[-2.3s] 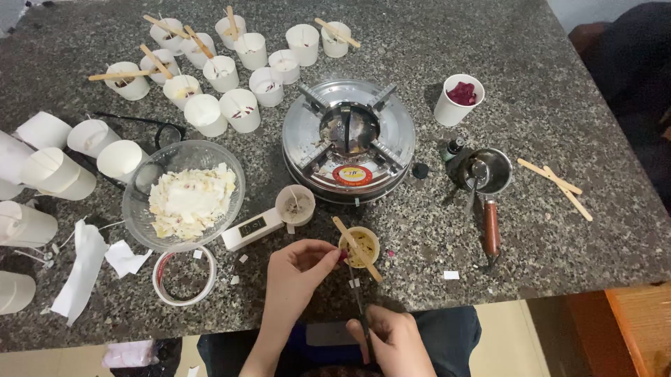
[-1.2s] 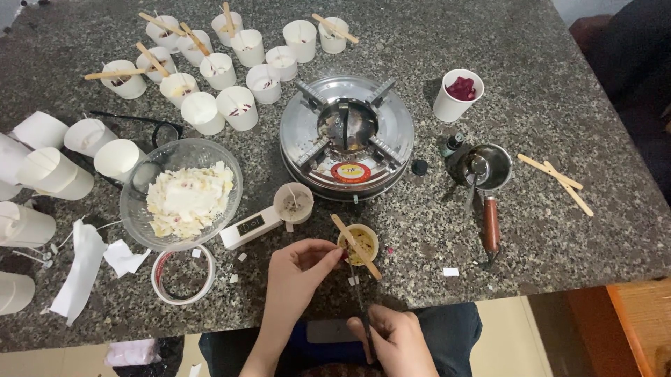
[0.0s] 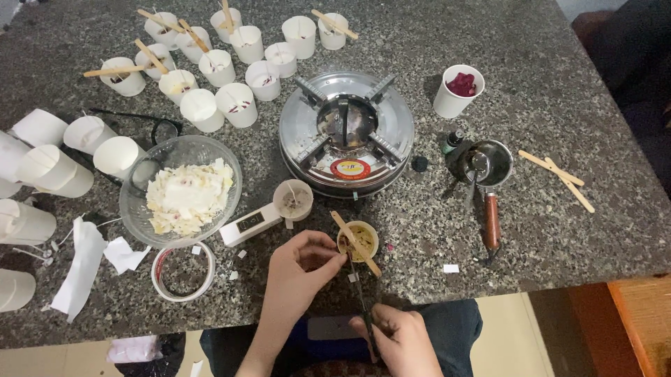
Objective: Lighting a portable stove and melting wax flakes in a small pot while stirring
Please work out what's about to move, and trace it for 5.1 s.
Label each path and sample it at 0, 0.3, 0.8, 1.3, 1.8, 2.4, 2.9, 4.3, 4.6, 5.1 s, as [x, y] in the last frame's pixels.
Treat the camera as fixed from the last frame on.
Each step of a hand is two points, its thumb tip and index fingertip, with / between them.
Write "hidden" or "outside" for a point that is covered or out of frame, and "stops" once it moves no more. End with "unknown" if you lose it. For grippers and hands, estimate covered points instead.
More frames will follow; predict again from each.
black-handled scissors: [364, 304] [369, 303] [403, 279] [427, 281] [434, 233] [445, 221] stops
paper cup of yellow wax: [359, 242] [359, 242] [359, 242] [359, 242] [359, 242] [359, 242] [359, 242] [355, 251] [356, 249] [342, 247]
wooden wick-holder stick: [355, 244] [355, 244] [355, 244] [355, 244] [355, 244] [355, 244] [355, 244] [354, 251] [354, 250] [341, 249]
dark red petal: [343, 247] [343, 241] [343, 240] [343, 240] [343, 240] [343, 240] [343, 240] [340, 250] [340, 247] [327, 245]
left hand: [345, 258]/[336, 248] [344, 248]/[340, 248] [355, 222]/[361, 219] [334, 220]/[343, 216] [363, 263]/[336, 230] [265, 280]/[263, 275] [110, 292]/[108, 284] [347, 278]/[335, 237] [353, 274]/[334, 235] [346, 272]/[324, 231]
right hand: [353, 320]/[386, 341] [355, 316]/[383, 348] [396, 291]/[406, 330] [413, 292]/[417, 320] [437, 259]/[459, 244] [455, 249]/[468, 242] [444, 252]/[443, 241] [343, 277]/[373, 218] [350, 278]/[378, 216] [343, 296]/[380, 218]

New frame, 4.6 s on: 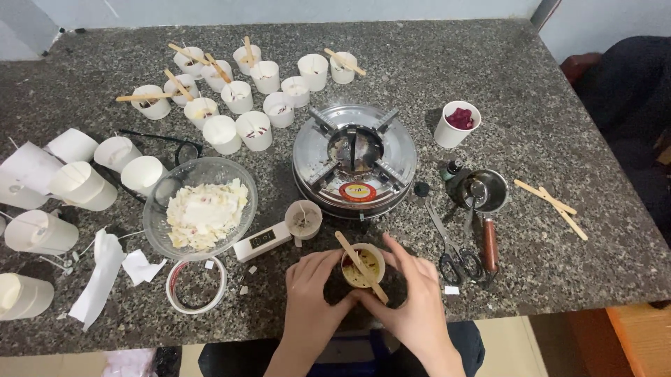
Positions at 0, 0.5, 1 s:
paper cup of yellow wax: [363, 266] [350, 264] [276, 126]
wooden wick-holder stick: [362, 267] [349, 265] [274, 123]
left hand: [359, 290]/[343, 252] [354, 287]/[334, 248] [296, 142]/[260, 111]
right hand: [358, 293]/[384, 234] [350, 310]/[387, 237] [398, 287]/[402, 278]

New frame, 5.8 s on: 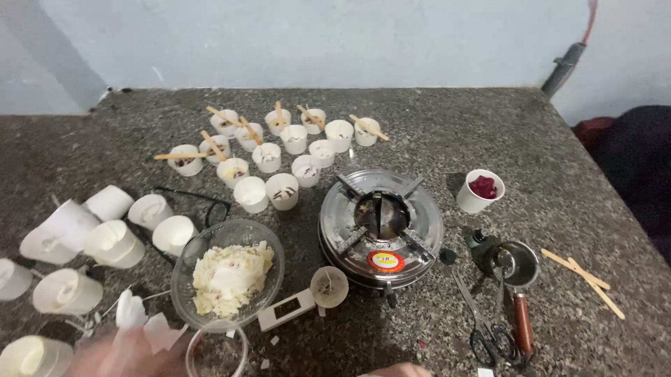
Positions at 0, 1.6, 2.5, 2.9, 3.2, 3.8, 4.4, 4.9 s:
white lighter: hidden hidden [345, 338] [330, 275] [333, 269] [331, 370] outside [326, 373]
pale blue fuel tablet: hidden hidden [378, 350] [378, 350] [378, 350] [383, 348] [394, 219] [380, 223]

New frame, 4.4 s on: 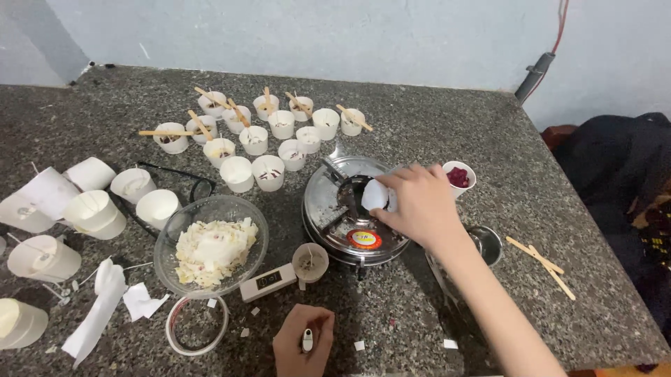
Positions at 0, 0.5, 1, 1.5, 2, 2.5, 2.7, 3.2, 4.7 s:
white lighter: [307, 339] [306, 335] [361, 343] [394, 369] [393, 369] [362, 363] [348, 337] [353, 368] [416, 320]
pale blue fuel tablet: [375, 196] [362, 203] stops
white paper strip: [137, 302] [137, 302] [137, 302] [137, 302] [130, 297] [151, 304] [284, 331] hidden [381, 317]
left hand: [331, 316]/[334, 317] [328, 312]/[333, 313] [325, 327]/[331, 324] [117, 297]/[102, 285] [125, 297]/[115, 300] [153, 310]/[132, 320] [279, 337]/[268, 337] [320, 357]/[328, 349] [195, 329]/[205, 326]
right hand: [374, 214]/[381, 181] [376, 200]/[376, 185] [351, 369]/[343, 334] [380, 371]/[372, 370] [374, 373]/outside [332, 355]/[352, 372] [307, 345]/[308, 314] [332, 358]/[329, 344] [392, 308]/[390, 301]

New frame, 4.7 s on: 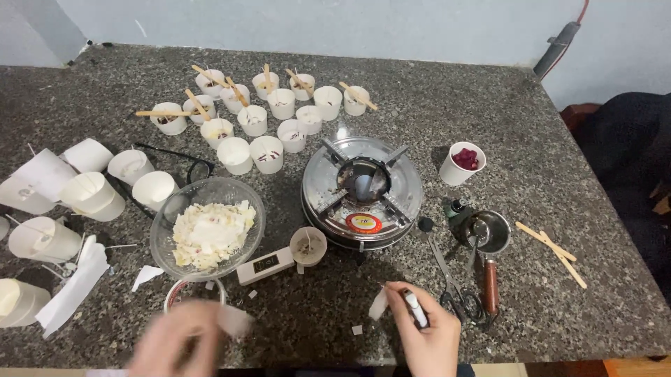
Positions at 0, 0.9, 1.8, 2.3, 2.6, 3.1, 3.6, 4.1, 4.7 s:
white lighter: [415, 309] [384, 344] [397, 360] [394, 350] [392, 346] [401, 332] [411, 300] [403, 291] [392, 296]
white paper strip: [379, 305] [345, 333] [360, 358] [349, 347] [356, 341] [362, 329] [362, 297] [360, 285] [366, 287]
torn white paper scrap: [235, 320] [120, 293] stops
left hand: [187, 314]/[197, 311] [337, 338]/[339, 331] [352, 359]/[359, 348] [340, 337]/[349, 330] [348, 344]/[351, 342] [344, 331]/[351, 327] [339, 301]/[344, 301] [338, 292]/[342, 289] [345, 294]/[349, 286]
right hand: [390, 295]/[388, 289] [347, 334]/[353, 328] [361, 367]/[365, 348] [364, 342]/[368, 341] [364, 340]/[365, 337] [374, 326]/[375, 321] [391, 298]/[395, 309] [401, 301]/[391, 294] [394, 280]/[384, 308]

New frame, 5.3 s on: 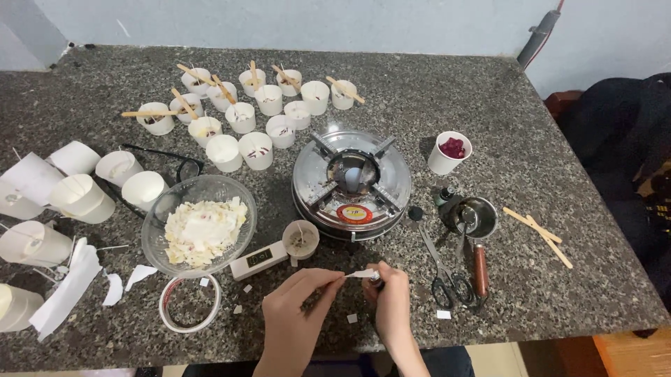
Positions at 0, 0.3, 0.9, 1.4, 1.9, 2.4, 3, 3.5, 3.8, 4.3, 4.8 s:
white lighter: [376, 280] [376, 280] [374, 279] [373, 279] [373, 279] [374, 279] [388, 300] [394, 295] [387, 284] [370, 278] hidden
white paper strip: [362, 274] [361, 275] [361, 273] [359, 271] [359, 272] [359, 272] [337, 191] [353, 177] stops
left hand: [340, 283]/[343, 277] [340, 284]/[341, 277] [340, 285]/[342, 276] [338, 286]/[340, 274] [339, 286]/[340, 275] [339, 286]/[340, 274] [325, 197]/[318, 194] [276, 182]/[279, 150] [296, 279]/[294, 263] [300, 290]/[304, 281] [300, 289]/[307, 285]
right hand: [382, 264]/[369, 274] [383, 264]/[364, 269] [375, 266]/[381, 280] [375, 263]/[378, 286] [373, 270]/[381, 284] [373, 271]/[383, 284] [402, 283]/[379, 314] [408, 279]/[385, 311] [402, 275]/[382, 279] [365, 284]/[371, 267] [341, 249]/[357, 248]

